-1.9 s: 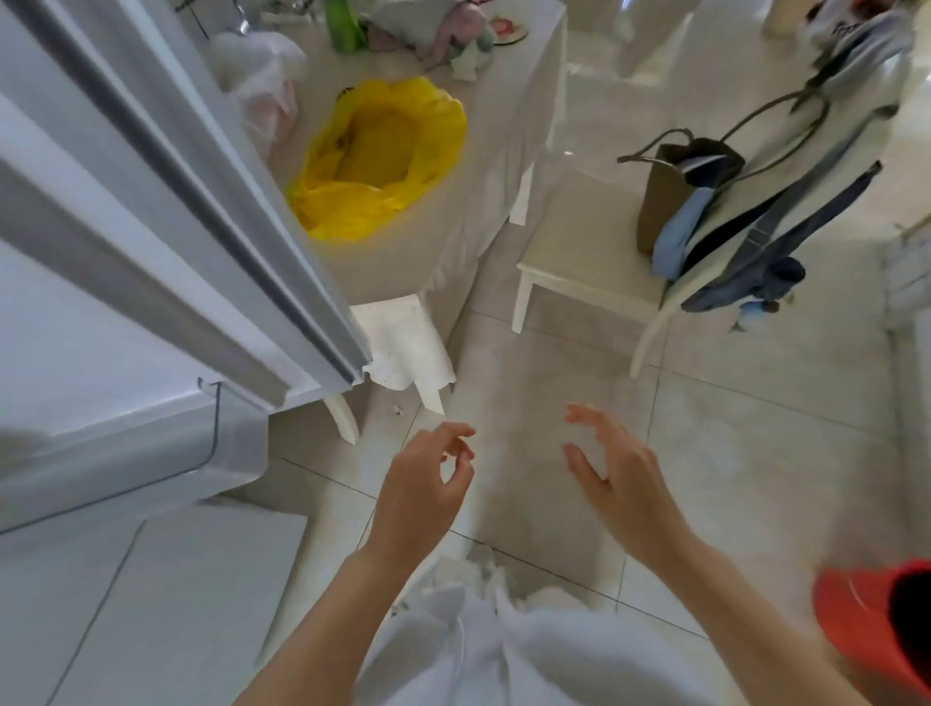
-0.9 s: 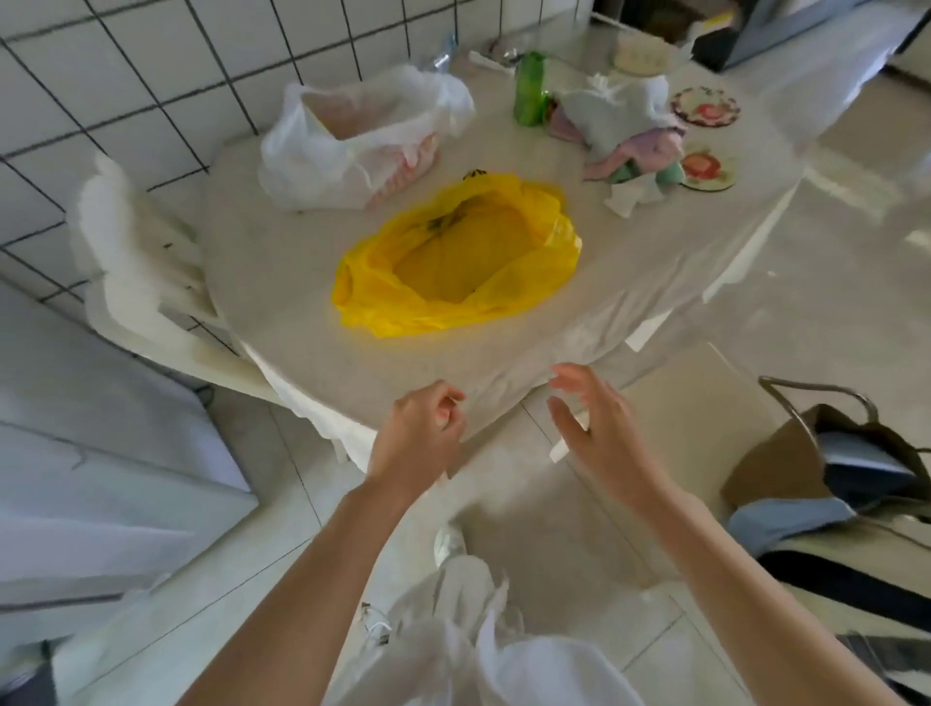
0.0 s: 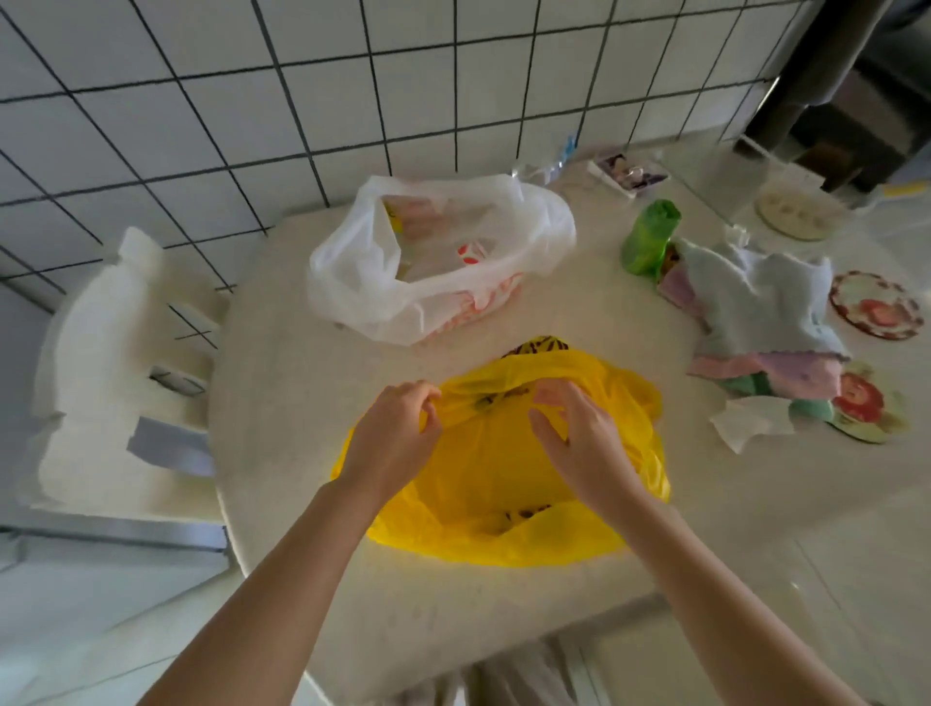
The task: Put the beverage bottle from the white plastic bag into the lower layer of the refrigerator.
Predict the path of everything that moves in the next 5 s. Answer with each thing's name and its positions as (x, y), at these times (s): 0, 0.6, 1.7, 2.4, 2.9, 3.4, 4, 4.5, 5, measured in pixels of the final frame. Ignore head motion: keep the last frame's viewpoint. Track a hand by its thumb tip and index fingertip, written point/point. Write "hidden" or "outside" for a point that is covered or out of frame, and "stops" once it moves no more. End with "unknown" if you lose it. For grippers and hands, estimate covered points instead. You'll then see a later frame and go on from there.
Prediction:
yellow-label drink bottle with yellow cap: (394, 221) (394, 221) (400, 227) (430, 225) (413, 209) (381, 230) outside outside hidden
clear water bottle with red-and-white label: (468, 255) (468, 255) (456, 282) (487, 206) (471, 200) (477, 199) outside outside outside
left hand: (429, 408)/(439, 395) (444, 256)/(443, 244) (401, 261)/(375, 215) (443, 244)/(413, 220) (436, 227)/(400, 207) (430, 239)/(355, 220) outside outside unknown
right hand: (530, 410)/(532, 384) (490, 244)/(487, 233) (501, 254)/(493, 249) (489, 181)/(496, 164) (458, 213)/(469, 165) (468, 226)/(474, 146) outside outside unknown

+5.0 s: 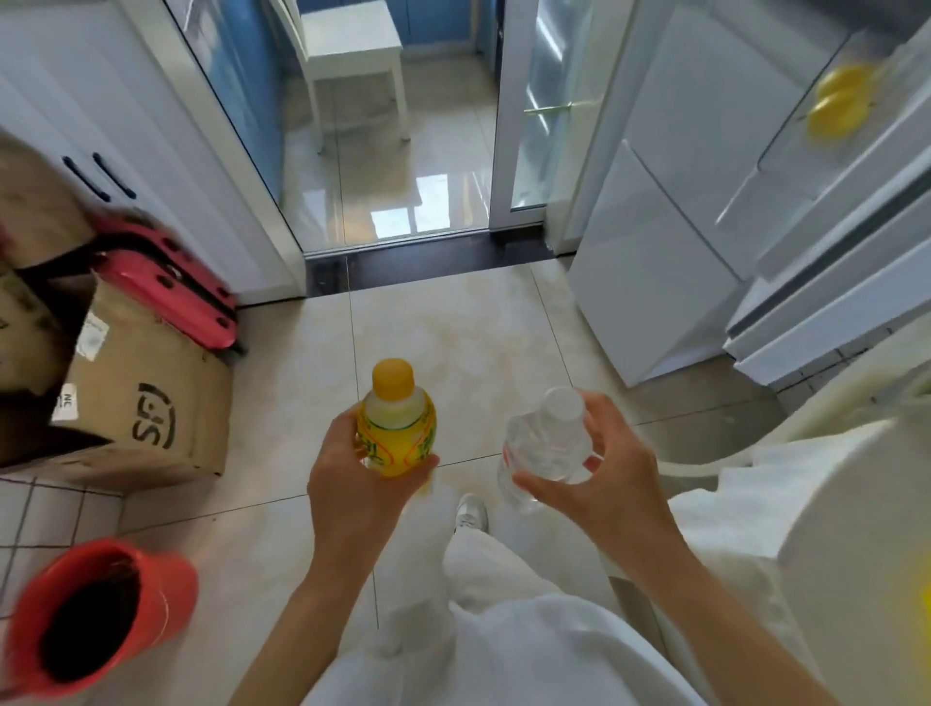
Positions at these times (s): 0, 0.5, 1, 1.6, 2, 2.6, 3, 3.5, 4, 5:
yellow-label drink bottle with yellow cap: (396, 432) (396, 266) (441, 114) (565, 15) outside outside outside outside outside outside
clear water bottle with red-and-white label: (543, 450) (496, 246) (502, 99) outside outside outside outside outside outside outside
left hand: (436, 459)/(379, 407) (427, 288)/(385, 247) (456, 139)/(440, 95) (568, 42)/outside outside outside outside outside outside outside
right hand: (509, 486)/(549, 401) (463, 272)/(502, 212) (472, 113)/(514, 77) (587, 1)/outside outside outside outside outside outside outside

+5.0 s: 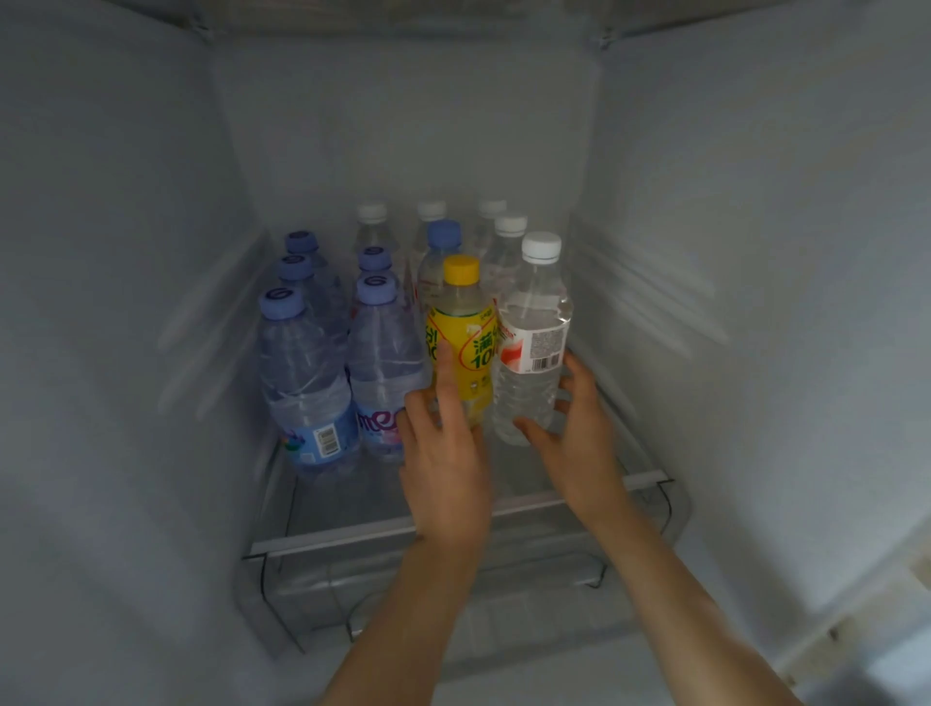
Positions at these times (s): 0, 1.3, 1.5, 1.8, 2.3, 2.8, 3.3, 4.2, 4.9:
left hand: (477, 431)/(438, 346) outside unknown

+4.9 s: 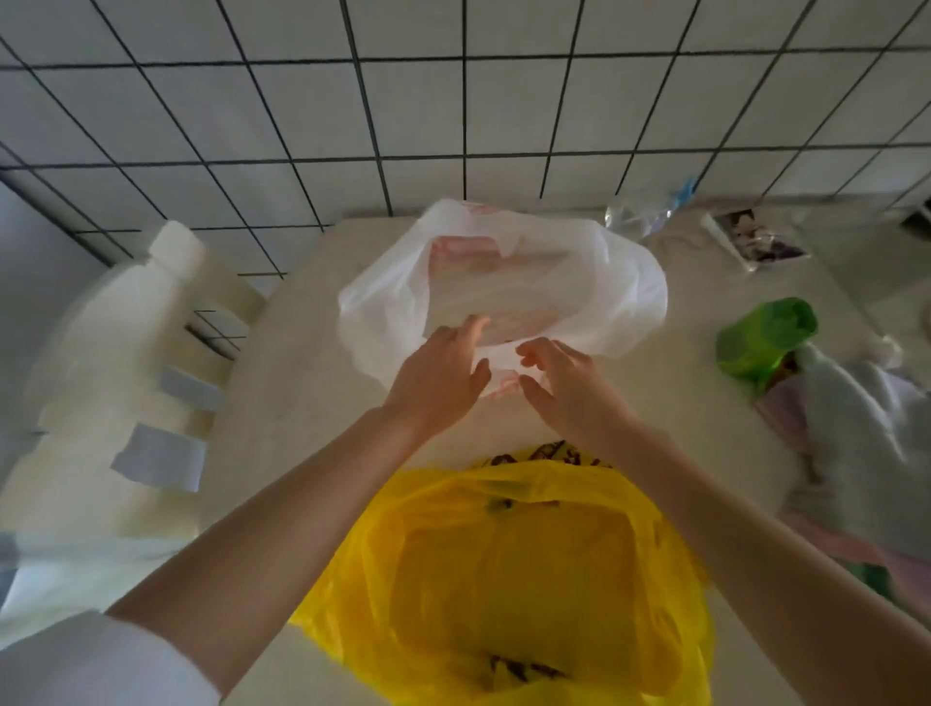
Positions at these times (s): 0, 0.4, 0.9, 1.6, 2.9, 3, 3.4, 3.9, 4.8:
clear water bottle with white label and black lettering: hidden hidden (391, 278) (430, 305) (443, 320) (442, 322) (415, 304) (246, 529) hidden
clear water bottle with red-and-white label: hidden hidden (512, 348) (511, 359) (543, 308) (539, 307) (524, 281) (435, 445) outside
left hand: (485, 354)/(486, 316) (443, 327)/(440, 297) (405, 323)/(377, 281) (421, 348)/(400, 304) (471, 340)/(434, 300) (473, 337)/(430, 303) (458, 321)/(400, 288) (325, 537)/(208, 487) unknown
right hand: (519, 373)/(517, 348) (521, 325)/(517, 300) (516, 358)/(535, 333) (538, 361)/(536, 327) (541, 343)/(546, 271) (533, 344)/(542, 274) (508, 318)/(531, 247) (405, 515)/(423, 391) outside

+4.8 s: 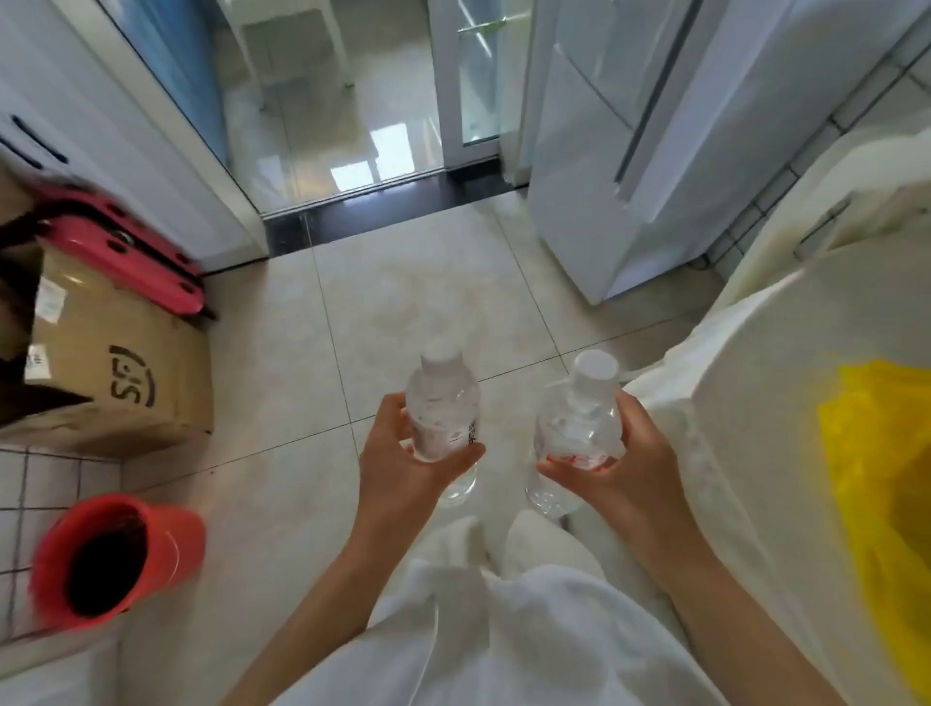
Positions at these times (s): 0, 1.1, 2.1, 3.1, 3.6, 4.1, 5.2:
clear water bottle with white label and black lettering: (444, 422) (279, 90) outside outside outside outside outside
clear water bottle with red-and-white label: (575, 437) (345, 73) outside outside outside outside outside
left hand: (487, 453)/(436, 411) (319, 124)/(283, 102) outside outside outside outside outside
right hand: (539, 476)/(576, 405) (332, 127)/(365, 67) outside outside outside outside outside

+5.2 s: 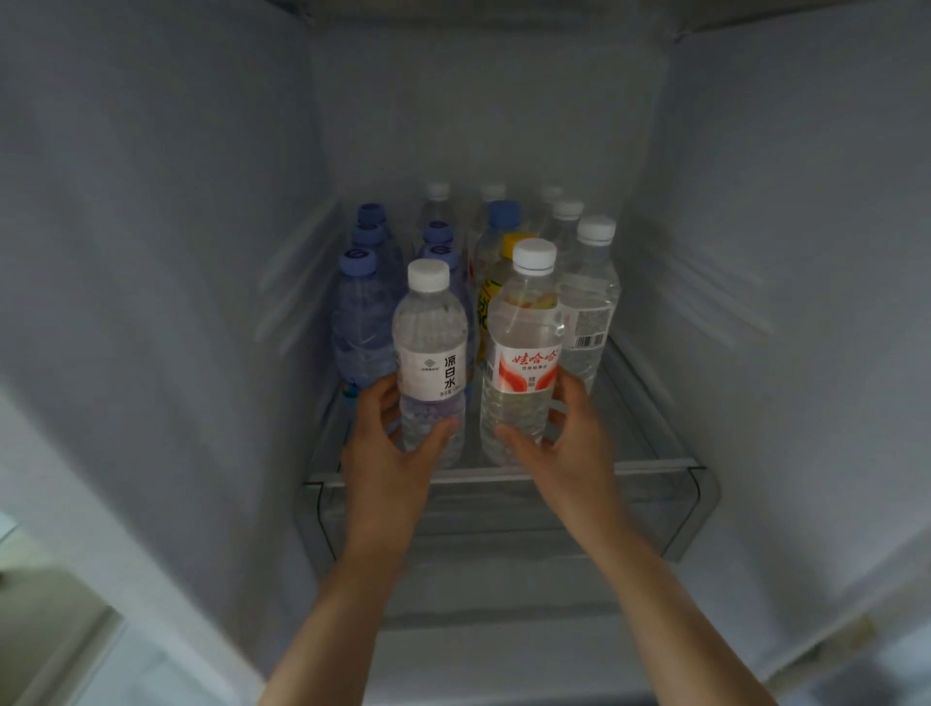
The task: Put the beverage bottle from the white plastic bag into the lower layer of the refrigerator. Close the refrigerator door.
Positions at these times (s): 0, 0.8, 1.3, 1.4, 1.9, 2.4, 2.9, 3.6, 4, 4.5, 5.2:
white upper refrigerator door: outside outside outside outside outside outside outside (856, 627) (680, 582) (609, 516) (535, 389)
left hand: (453, 422)/(408, 375) outside outside unknown
right hand: (490, 426)/(534, 366) outside/(600, 691) unknown

